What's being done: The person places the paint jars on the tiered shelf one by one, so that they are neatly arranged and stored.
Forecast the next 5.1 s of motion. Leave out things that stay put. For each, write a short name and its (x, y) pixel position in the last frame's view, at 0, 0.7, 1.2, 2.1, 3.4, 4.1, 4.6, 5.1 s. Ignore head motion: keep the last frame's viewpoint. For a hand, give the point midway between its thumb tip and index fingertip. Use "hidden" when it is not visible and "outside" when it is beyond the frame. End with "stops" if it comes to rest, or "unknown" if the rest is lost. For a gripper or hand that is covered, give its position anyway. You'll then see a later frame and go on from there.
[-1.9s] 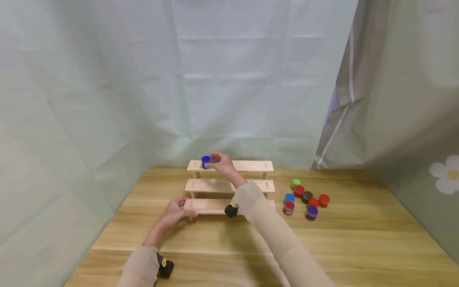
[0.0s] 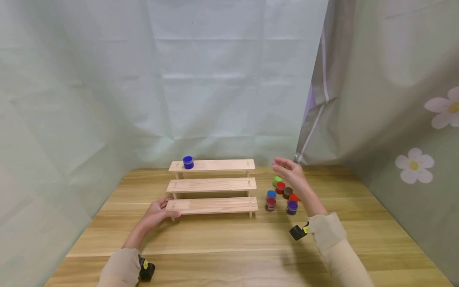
red-orange paint jar: hidden (303, 195) (303, 195) (303, 195) (302, 186) (279, 165) (243, 158) (222, 159)
right hand: (267, 163) (290, 176) (301, 178) (297, 189) (294, 182) (272, 162) (234, 154) (213, 155)

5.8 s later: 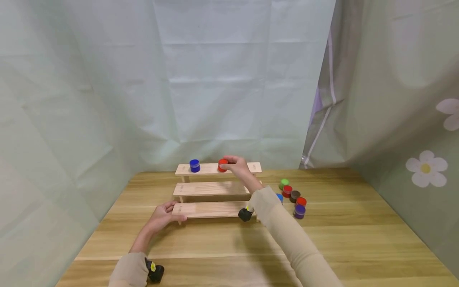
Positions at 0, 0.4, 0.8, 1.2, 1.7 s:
right hand: (213, 161) (212, 161) (215, 160) (225, 155) (242, 156)

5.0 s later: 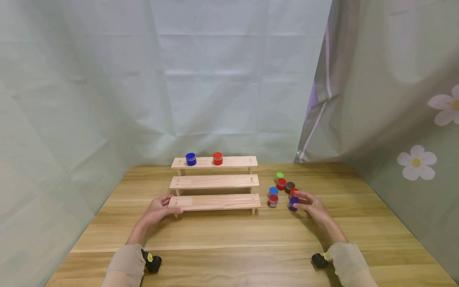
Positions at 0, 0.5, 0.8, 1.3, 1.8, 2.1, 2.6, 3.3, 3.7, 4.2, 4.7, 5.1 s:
purple paint jar: (293, 204) (293, 205) (293, 205) (293, 201) (290, 190) (288, 181) (264, 164) (246, 159) stops
right hand: (287, 198) (284, 202) (284, 203) (284, 199) (281, 188) (278, 177) (254, 162) (236, 156) (234, 156) (233, 157) (235, 155) (243, 152)

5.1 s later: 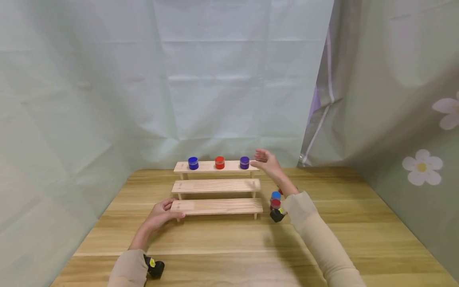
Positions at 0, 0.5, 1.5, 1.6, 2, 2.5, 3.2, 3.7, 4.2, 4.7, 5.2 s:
crimson paint jar: (275, 204) (275, 204) (275, 204) (275, 204) (275, 204) (275, 204) (276, 205) (276, 206) (275, 204) (274, 202) (274, 192)
right hand: (245, 156) (256, 160) (265, 186) (266, 188) (267, 194) (267, 196) (265, 203) (265, 204) (265, 203) (265, 200) (265, 190)

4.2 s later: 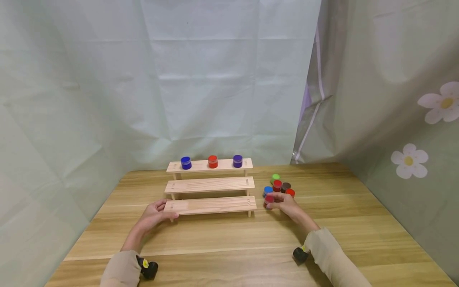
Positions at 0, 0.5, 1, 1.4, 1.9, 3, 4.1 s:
crimson paint jar: (269, 202) (268, 199) (267, 189) (261, 182) (241, 179) (205, 177) (184, 183)
right hand: (259, 201) (258, 198) (258, 188) (250, 182) (231, 178) (194, 176) (172, 183)

